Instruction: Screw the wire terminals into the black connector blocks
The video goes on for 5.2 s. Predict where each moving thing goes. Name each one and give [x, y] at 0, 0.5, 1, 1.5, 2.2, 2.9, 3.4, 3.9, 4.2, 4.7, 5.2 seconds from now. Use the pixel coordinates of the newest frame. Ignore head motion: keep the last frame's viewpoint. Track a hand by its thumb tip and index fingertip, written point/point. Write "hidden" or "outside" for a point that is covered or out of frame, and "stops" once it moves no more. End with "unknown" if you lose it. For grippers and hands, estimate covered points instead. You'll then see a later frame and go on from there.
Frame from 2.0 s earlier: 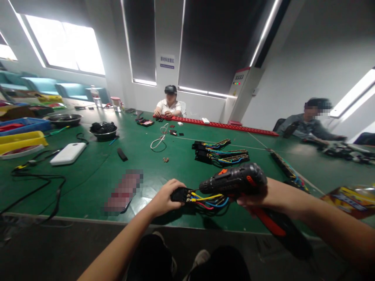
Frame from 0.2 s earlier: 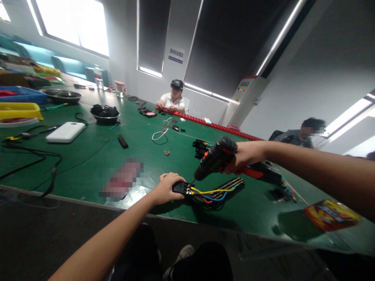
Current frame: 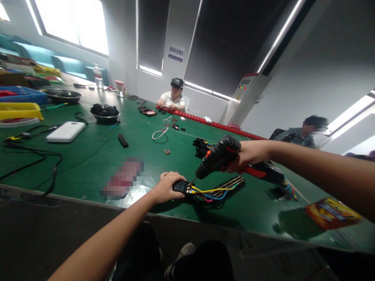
black and orange cordless drill: [226, 154] [228, 154] [227, 155] [219, 155] [225, 156] [229, 158] [229, 160] [229, 160] [231, 159] [221, 159] [218, 157]
right hand: [231, 174]/[221, 169] [233, 174]/[225, 170] [232, 176]/[224, 172] [228, 179]/[223, 174] [229, 182]/[222, 174] [236, 180]/[226, 176] [237, 185]/[231, 179] [234, 185]/[232, 181] [237, 185]/[236, 179] [231, 185]/[223, 178] [227, 185]/[228, 177]

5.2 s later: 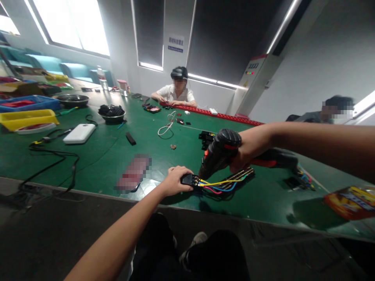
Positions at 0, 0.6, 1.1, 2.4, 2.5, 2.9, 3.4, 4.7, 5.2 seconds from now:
black and orange cordless drill: [224, 148] [231, 148] [264, 159] [258, 186] [258, 186] [258, 187] [258, 188] [255, 189] [255, 190]
black connector block: [189, 180] [190, 180] [191, 180] [197, 181] [197, 181] [200, 184] stops
left hand: [192, 189]/[193, 178] [191, 189]/[193, 177] [190, 188]/[192, 176] [197, 176]/[198, 177] [197, 177]/[198, 178] [205, 181]/[206, 182] [205, 182]/[207, 184] [199, 181]/[199, 184] unknown
right hand: [234, 176]/[235, 168] [243, 174]/[238, 169] [260, 175]/[252, 171] [258, 192]/[241, 189] [258, 193]/[241, 189] [257, 194]/[241, 190] [257, 194]/[243, 191] [256, 197]/[239, 193] [255, 197]/[237, 193]

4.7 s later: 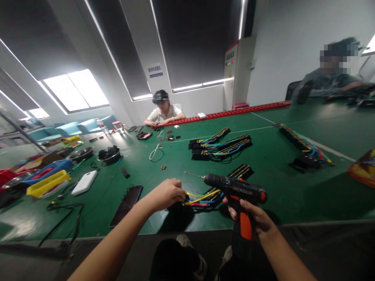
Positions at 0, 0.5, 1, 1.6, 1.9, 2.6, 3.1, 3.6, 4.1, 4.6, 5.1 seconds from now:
right hand: [240, 201]/[226, 200] [240, 201]/[225, 200] [240, 202]/[225, 202] [238, 199]/[224, 199] [235, 196]/[226, 194] [235, 195]/[227, 196] [234, 195]/[225, 193] [235, 197]/[227, 194] [235, 197]/[225, 191] stops

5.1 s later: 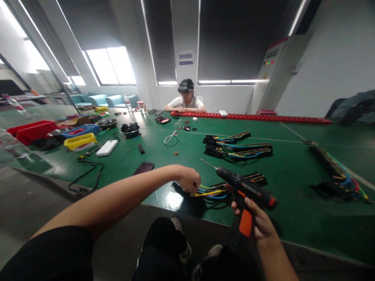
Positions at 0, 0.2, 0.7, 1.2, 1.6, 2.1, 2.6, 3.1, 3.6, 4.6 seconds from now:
black and orange cordless drill: [248, 190] [248, 190] [248, 190] [248, 190] [247, 190] [249, 190] [246, 189] [266, 192] [232, 180] [208, 162]
black connector block: [181, 189] [181, 189] [181, 189] [181, 189] [181, 189] [181, 189] [181, 182] [179, 182] stops
multicolored wire harness: [219, 191] [219, 191] [219, 191] [218, 193] [218, 194] [217, 193] [208, 194] stops
left hand: [192, 192]/[192, 195] [192, 192]/[191, 195] [188, 193]/[193, 195] [186, 203]/[194, 200] [186, 210]/[192, 206] [188, 214]/[197, 205] [182, 188]/[185, 174] [181, 190]/[183, 174] stops
right hand: [244, 199]/[233, 190] [243, 199]/[233, 190] [243, 198]/[232, 189] [243, 198]/[232, 189] [243, 198]/[232, 190] [244, 198]/[235, 196] [242, 198]/[231, 194] [254, 211]/[253, 210] [219, 199]/[226, 200] [205, 185]/[205, 180]

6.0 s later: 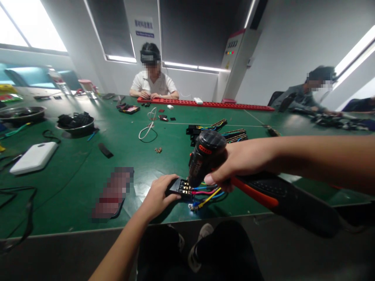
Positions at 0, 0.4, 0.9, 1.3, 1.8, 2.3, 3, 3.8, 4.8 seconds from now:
black and orange cordless drill: [211, 158] [214, 159] [217, 164] [222, 162] [221, 161] [213, 154] [211, 149] [212, 150] [214, 151]
right hand: [204, 187]/[216, 184] [208, 188]/[221, 187] [217, 197]/[212, 187] [224, 195]/[215, 186] [222, 192]/[212, 181] [219, 181]/[215, 178] [212, 175]/[216, 172] [214, 179]/[216, 175] [216, 180]/[216, 175]

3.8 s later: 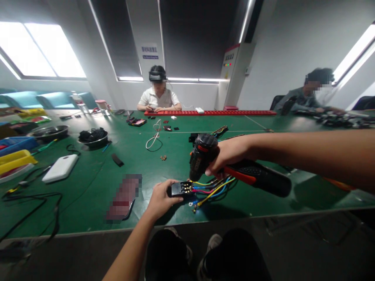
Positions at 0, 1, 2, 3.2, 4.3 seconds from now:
black and orange cordless drill: [206, 154] [208, 154] [245, 152] [254, 169] [254, 170]
black connector block: [181, 189] [181, 188] [180, 188] [173, 187] [180, 190]
left hand: [182, 199]/[179, 185] [181, 198]/[179, 186] [178, 197]/[177, 183] [168, 191]/[169, 176] [192, 175]/[193, 176]
right hand: [209, 178]/[211, 175] [210, 179]/[212, 175] [247, 164]/[235, 161] [254, 171]/[242, 173] [254, 173]/[242, 177]

